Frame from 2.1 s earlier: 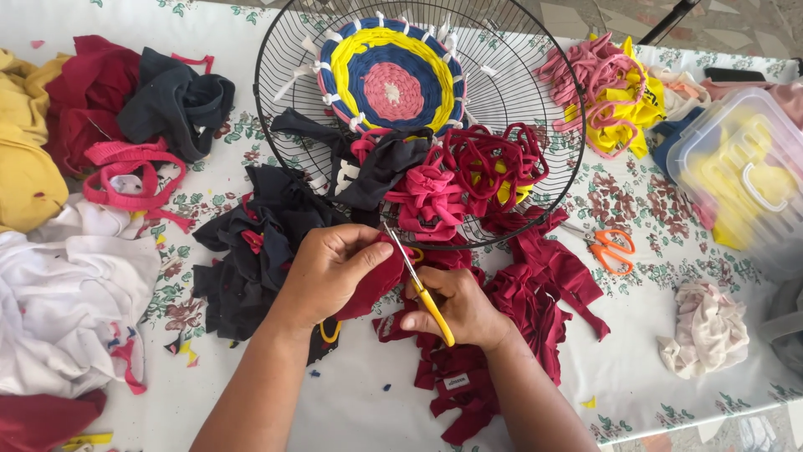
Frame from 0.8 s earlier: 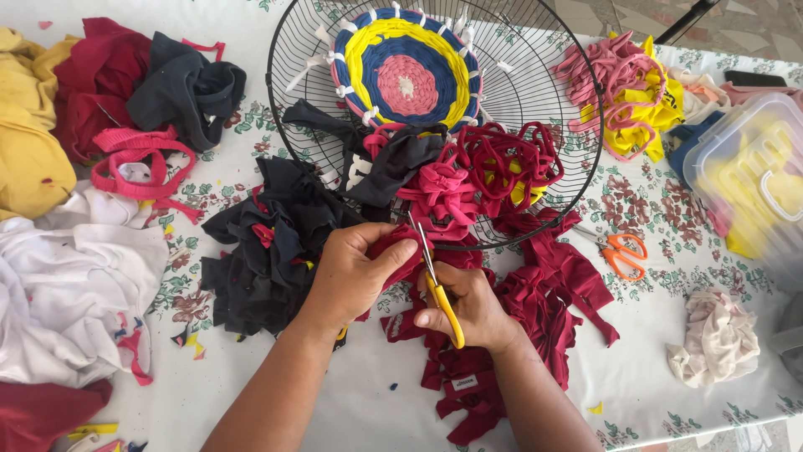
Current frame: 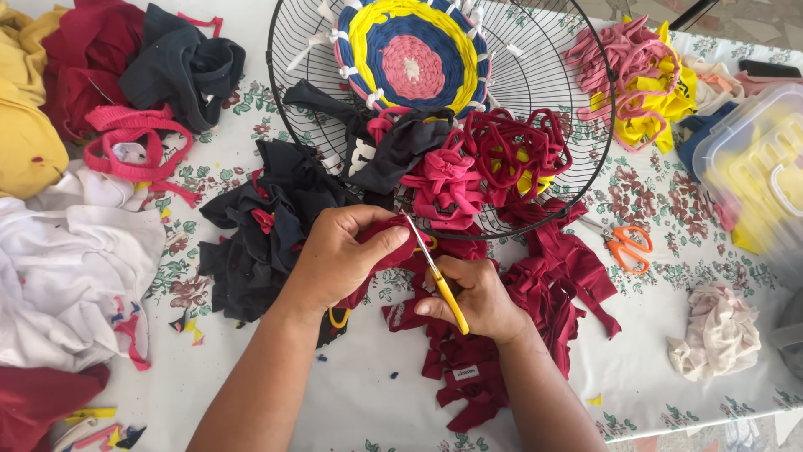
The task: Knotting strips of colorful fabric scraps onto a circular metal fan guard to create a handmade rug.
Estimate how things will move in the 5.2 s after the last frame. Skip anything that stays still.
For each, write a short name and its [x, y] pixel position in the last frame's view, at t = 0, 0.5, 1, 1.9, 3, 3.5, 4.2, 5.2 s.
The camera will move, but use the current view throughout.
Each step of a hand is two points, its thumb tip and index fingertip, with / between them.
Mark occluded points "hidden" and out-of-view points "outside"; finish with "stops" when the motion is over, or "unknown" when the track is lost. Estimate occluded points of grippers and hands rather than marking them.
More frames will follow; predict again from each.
yellow-handled scissors: [437, 274] [433, 280] [442, 261] [445, 262] [441, 262] [436, 269] [435, 264] [429, 257]
dark red fabric piece: [386, 246] [382, 252] [395, 224] [390, 199] [379, 186] [370, 183] [366, 181] [360, 196]
left hand: [407, 240]/[409, 230] [401, 253]/[404, 245] [435, 275]/[424, 292] [441, 220]/[406, 168] [426, 216]/[399, 156] [413, 221]/[397, 149] [414, 208]/[399, 161] [413, 235]/[401, 175]
right hand: [419, 310]/[433, 290] [413, 315]/[427, 292] [419, 273]/[430, 276] [413, 278]/[423, 265] [411, 279]/[429, 270] [406, 289]/[425, 278] [407, 282]/[422, 278] [397, 277]/[440, 251]

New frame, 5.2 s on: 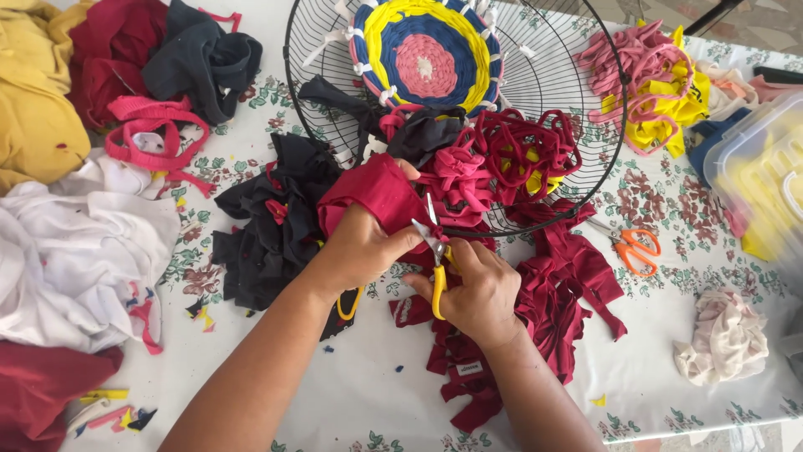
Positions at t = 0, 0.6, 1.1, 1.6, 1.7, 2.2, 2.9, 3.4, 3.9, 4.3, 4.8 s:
yellow-handled scissors: [438, 255] [438, 257] [436, 261] [434, 263] [434, 261] [415, 264] [487, 233] [502, 237] [508, 228] [486, 249] [477, 253]
dark red fabric piece: [374, 192] [372, 191] [376, 189] [378, 193] [377, 194] [358, 195] [379, 217] [430, 283] [454, 254] [433, 255] [434, 259]
left hand: [423, 232]/[414, 172] [423, 229]/[414, 179] [425, 231]/[418, 174] [428, 248]/[424, 185] [429, 245]/[425, 188] [396, 249]/[395, 185] [435, 276]/[433, 271] [417, 270]/[448, 235] [459, 283]/[455, 250] [433, 243]/[434, 232] [429, 251]/[437, 242]
right hand: [406, 274]/[449, 250] [405, 288]/[435, 256] [404, 291]/[432, 269] [400, 292]/[438, 268] [400, 289]/[439, 268] [395, 288]/[428, 279] [445, 251]/[457, 227] [463, 278]/[468, 240] [472, 250]/[478, 221] [428, 273]/[455, 227] [429, 269]/[456, 228]

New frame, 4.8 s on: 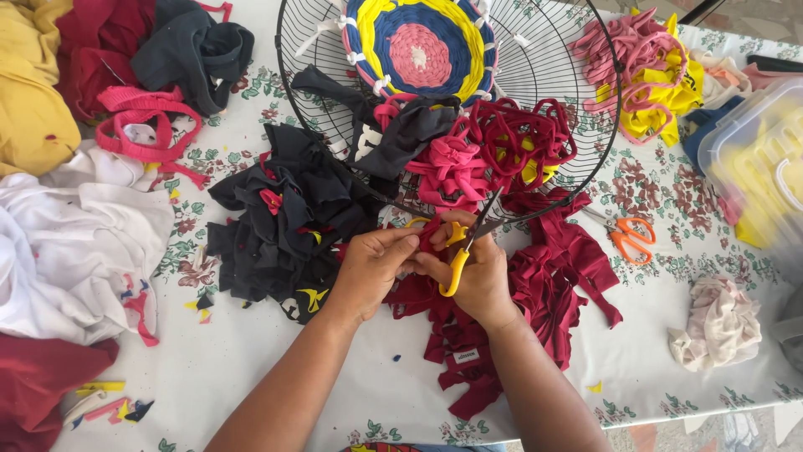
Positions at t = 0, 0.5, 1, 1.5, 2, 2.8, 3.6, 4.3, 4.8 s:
yellow-handled scissors: [465, 241] [443, 256] [470, 225] [475, 222] [473, 223] [467, 229] [489, 231] [473, 235] [466, 226]
dark red fabric piece: [423, 247] [420, 243] [416, 270] [416, 269] [419, 267] [414, 270] [415, 232] [411, 262] [409, 265]
right hand: [418, 258]/[444, 216] [421, 254]/[434, 220] [424, 250]/[442, 216] [429, 248]/[444, 216] [429, 247]/[444, 213] [430, 246]/[438, 238] [432, 242]/[457, 223] [424, 251]/[441, 222] [417, 246]/[438, 216]

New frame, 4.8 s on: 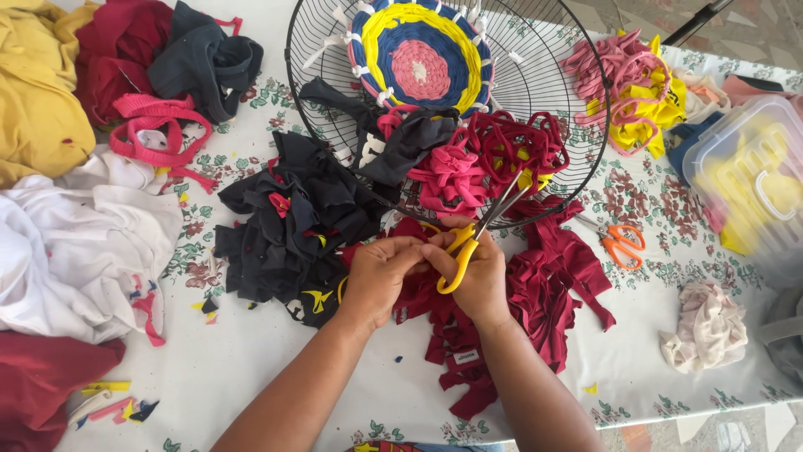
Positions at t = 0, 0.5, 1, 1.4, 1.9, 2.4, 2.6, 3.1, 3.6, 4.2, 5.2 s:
yellow-handled scissors: [472, 234] [471, 229] [486, 217] [464, 213] [484, 214] [481, 215] [480, 218] [476, 225] [462, 243] [473, 234] [465, 252]
dark red fabric piece: [415, 270] [412, 267] [391, 260] [407, 265] [426, 270] [427, 268] [422, 268] [418, 272] stops
left hand: [429, 249]/[430, 246] [421, 247]/[421, 244] [340, 195]/[341, 191] [403, 237]/[404, 232] [430, 259]/[420, 226] [431, 254]/[424, 232] [422, 245]/[419, 234] [426, 250]/[421, 236] [414, 239]/[412, 227] [415, 243]/[405, 211] [420, 248]/[406, 208]
right hand: [424, 252]/[444, 223] [428, 243]/[438, 218] [471, 238]/[479, 214] [413, 244]/[427, 205] [435, 238]/[448, 205] [429, 242]/[446, 212] [431, 240]/[448, 207] [429, 239]/[447, 204] [430, 244]/[450, 197] [433, 247]/[447, 196] [424, 251]/[435, 211]

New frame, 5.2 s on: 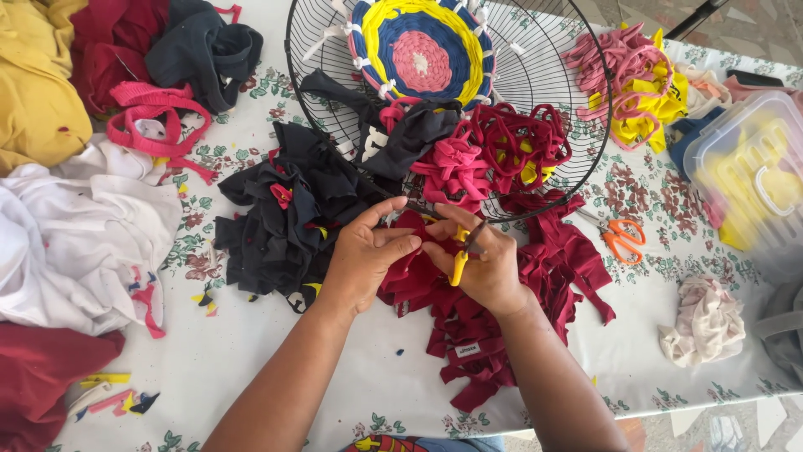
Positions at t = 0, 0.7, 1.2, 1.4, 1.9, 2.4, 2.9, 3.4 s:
yellow-handled scissors: [464, 247] [486, 209] [473, 245] [450, 257] [438, 264] [468, 235] [474, 222] [453, 259]
left hand: [419, 243]/[405, 203] [430, 240]/[414, 203] [418, 236]/[406, 204] [415, 237]/[401, 203] [414, 233]/[393, 195] [412, 251]/[394, 187] [420, 253]/[402, 206] [415, 253]/[398, 207]
right hand: [423, 246]/[435, 205] [441, 231]/[455, 186] [424, 239]/[465, 195] [426, 238]/[454, 200] [423, 245]/[442, 206] [421, 249]/[455, 190] [427, 256]/[452, 190] [430, 306]/[434, 234]

